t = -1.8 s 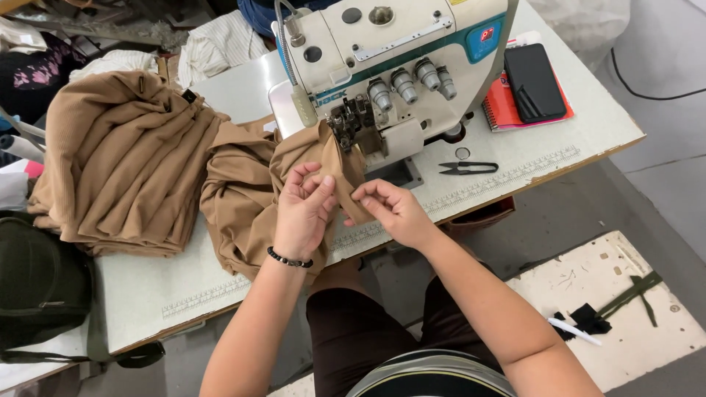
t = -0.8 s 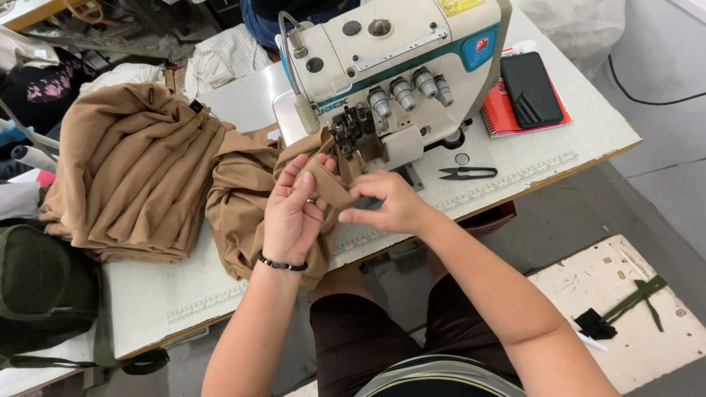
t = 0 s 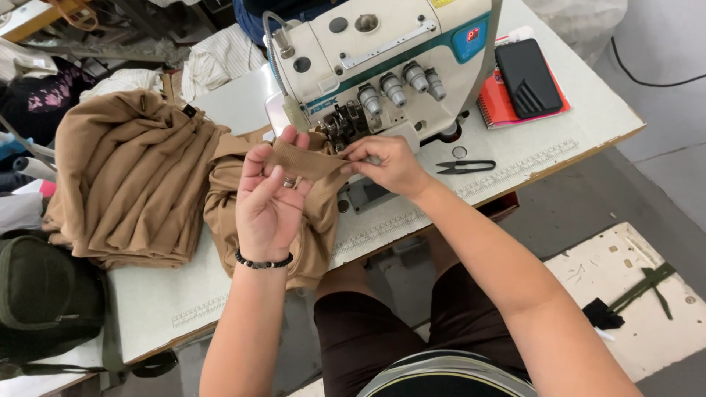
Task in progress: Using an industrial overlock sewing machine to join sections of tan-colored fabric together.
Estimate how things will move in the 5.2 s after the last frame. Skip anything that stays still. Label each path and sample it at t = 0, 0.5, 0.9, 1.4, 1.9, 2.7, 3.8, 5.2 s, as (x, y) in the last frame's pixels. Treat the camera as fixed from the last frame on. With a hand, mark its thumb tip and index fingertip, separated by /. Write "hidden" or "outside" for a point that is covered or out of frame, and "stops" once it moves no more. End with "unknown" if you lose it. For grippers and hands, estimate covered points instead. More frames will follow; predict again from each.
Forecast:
tan fabric garment: (289, 210) (274, 206) (260, 207) (259, 207) (264, 206) (269, 239) (273, 236) (277, 174)
left hand: (278, 172)/(269, 153) (295, 181)/(284, 145) (313, 174)/(306, 153) (311, 158)/(306, 150) (328, 165)/(311, 162) (319, 206)/(323, 198) (329, 199)/(325, 197) (354, 215)/(341, 217)
right hand: (347, 164)/(348, 161) (327, 202)/(341, 164) (339, 202)/(366, 190) (352, 211)/(372, 206) (352, 225)/(370, 219) (367, 173)/(371, 182) (334, 213)/(347, 197) (361, 236)/(382, 240)

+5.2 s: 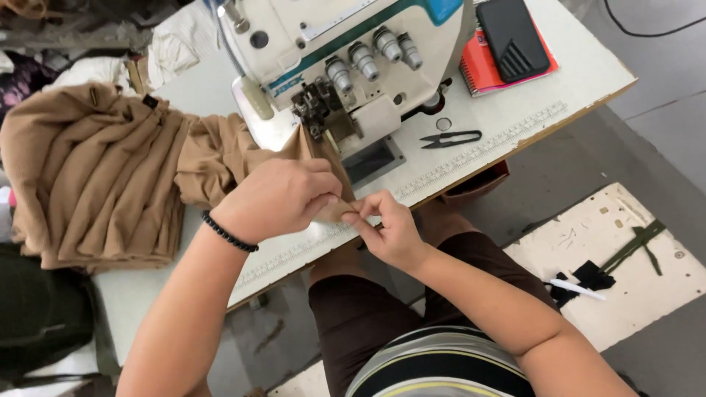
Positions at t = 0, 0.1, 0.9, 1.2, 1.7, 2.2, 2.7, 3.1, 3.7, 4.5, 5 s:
tan fabric garment: (248, 160) (249, 158) (232, 156) (237, 144) (224, 148) (232, 148) (267, 173) (244, 169) (244, 166) (254, 176) (264, 178)
left hand: (334, 198)/(321, 201) (336, 198)/(323, 199) (306, 181)/(300, 174) (304, 191)/(306, 198) (309, 178)/(298, 176) (308, 187)/(291, 174) (278, 155)/(268, 149) (326, 219)/(317, 229) (320, 207)/(313, 210) (347, 211)/(345, 212) (347, 214)/(346, 212)
right hand: (345, 218)/(367, 221) (344, 217)/(367, 213) (345, 203)/(366, 198) (329, 209)/(347, 202) (329, 202)/(332, 198) (359, 218)/(376, 212) (345, 185)/(359, 189) (342, 167)/(350, 172) (362, 214)/(373, 222) (351, 153)/(362, 158) (340, 168)/(364, 149)

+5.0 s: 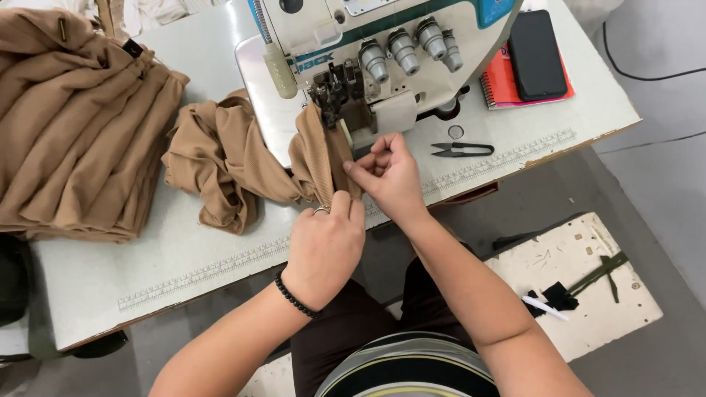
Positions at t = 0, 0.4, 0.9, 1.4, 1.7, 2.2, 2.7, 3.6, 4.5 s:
tan fabric garment: (263, 165) (258, 166) (256, 169) (254, 166) (247, 163) (253, 166) (247, 166) (220, 157) (247, 169)
left hand: (349, 218)/(349, 215) (345, 196)/(347, 195) (345, 205)/(346, 199) (339, 194)/(345, 169) (334, 178)/(329, 165) (347, 199)/(348, 169) (345, 178)/(344, 154) (327, 149)/(317, 151) (344, 167)/(339, 153)
right hand: (346, 167)/(374, 150) (347, 156)/(371, 141) (348, 161)/(368, 130) (343, 162)/(365, 134) (342, 160)/(364, 123) (347, 164)/(374, 128) (342, 146)/(357, 122) (351, 119)/(345, 109) (342, 157)/(338, 149)

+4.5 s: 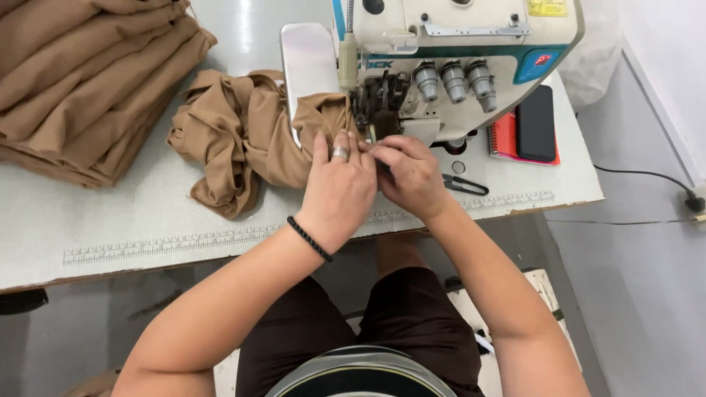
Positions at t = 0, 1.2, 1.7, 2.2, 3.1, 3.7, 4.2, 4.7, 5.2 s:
tan fabric garment: (268, 143) (217, 155) (254, 155) (366, 230) outside (318, 306) (344, 381) (641, 369) (523, 321)
black thread snips: (463, 184) (392, 140) (466, 178) stops
left hand: (364, 168)/(361, 153) (334, 176)/(312, 174) (328, 148)/(325, 132) (303, 168)/(305, 168) (227, 51)/(214, 39) (93, 335)/(102, 334) (192, 392)/(240, 379) (536, 275)/(528, 258) (361, 265)/(363, 259)
right hand: (366, 157)/(368, 148) (381, 141)/(387, 128) (343, 170)/(362, 161) (358, 189)/(351, 182) (293, 275)/(354, 192) (516, 305)/(510, 308) (463, 381)/(453, 369) outside (481, 366)/(487, 361)

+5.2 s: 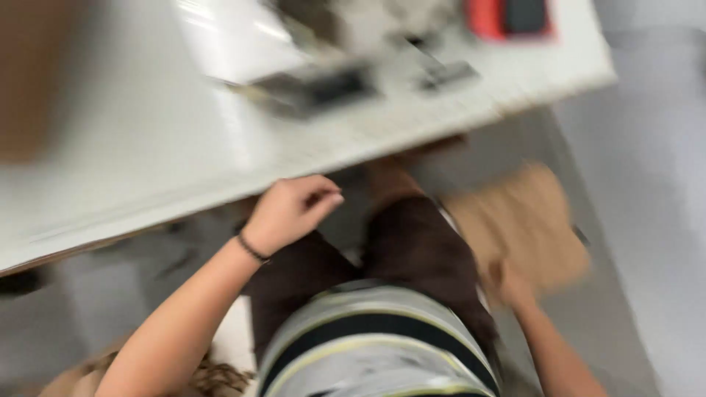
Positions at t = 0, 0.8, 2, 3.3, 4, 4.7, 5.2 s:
tan fabric garment: hidden outside (182, 154) (209, 139) (196, 158) (18, 49) (209, 150)
left hand: (337, 199)/(339, 192) (76, 132)/(89, 90) (260, 199)/(254, 193) (143, 105)/(50, 64) (74, 145)/(36, 131) outside (140, 88)/(153, 73)
right hand: (485, 279)/(490, 274) (376, 169)/(373, 158) (241, 132)/(252, 99) (421, 48)/(454, 13) (374, 140)/(364, 137) (296, 99)/(280, 93) (285, 150)/(299, 143)

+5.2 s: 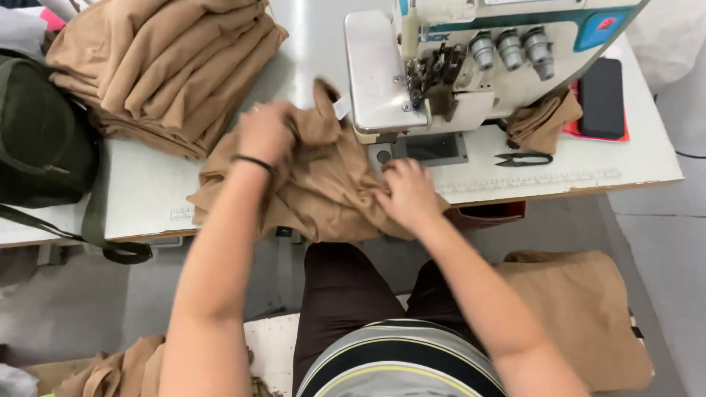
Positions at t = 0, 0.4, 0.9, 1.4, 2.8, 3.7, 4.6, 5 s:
tan fabric garment: (314, 182) (314, 157) (311, 150) (309, 139) (330, 147) (328, 148) (306, 154) (292, 166)
bunch of small tan fabric strips: (543, 121) (543, 121) (543, 121) (543, 121) (543, 121) (543, 121) (547, 128) (563, 141)
left hand: (279, 126)/(290, 117) (191, 30)/(214, 1) (393, 174)/(379, 173) (368, 177)/(367, 180) (368, 68)/(363, 64) (390, 75)/(376, 61) (412, 139)/(420, 139) (416, 144)/(413, 138)
right hand: (377, 193)/(389, 190) (456, 178)/(463, 142) (393, 181)/(417, 162) (364, 193)/(396, 174) (410, 151)/(400, 126) (415, 155)/(415, 126) (582, 102)/(583, 105) (618, 130)/(616, 144)

